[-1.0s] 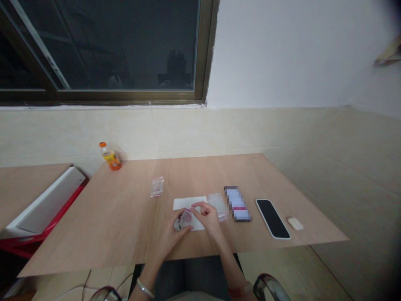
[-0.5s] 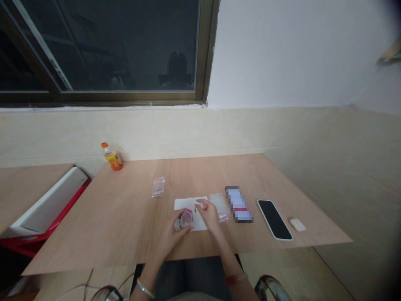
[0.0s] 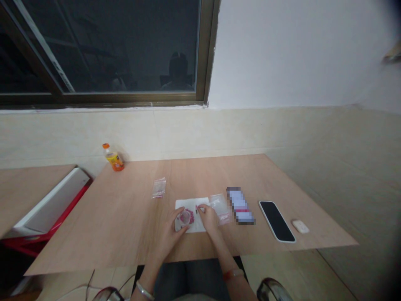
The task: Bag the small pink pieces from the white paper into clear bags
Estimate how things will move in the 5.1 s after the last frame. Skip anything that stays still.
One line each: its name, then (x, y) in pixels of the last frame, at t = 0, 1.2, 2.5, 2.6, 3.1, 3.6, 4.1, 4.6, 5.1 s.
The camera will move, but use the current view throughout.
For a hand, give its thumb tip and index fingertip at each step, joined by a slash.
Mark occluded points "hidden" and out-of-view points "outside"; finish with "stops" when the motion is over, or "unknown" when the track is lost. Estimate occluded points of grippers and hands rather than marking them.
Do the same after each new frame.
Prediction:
left hand: (187, 225)/(184, 209) (188, 224)/(185, 210) (188, 222)/(185, 210) (187, 220)/(183, 209) (185, 213)/(177, 205) (182, 212)/(179, 211) (183, 214)/(182, 215) (180, 214)/(180, 215) (179, 214)/(180, 217)
right hand: (199, 208)/(198, 209) (196, 206)/(195, 205) (188, 211)/(188, 210) (185, 214)/(185, 212) (184, 225)/(186, 206) (187, 217)/(185, 214) (191, 213)/(190, 214) (192, 213)/(192, 215) (189, 215)/(188, 217)

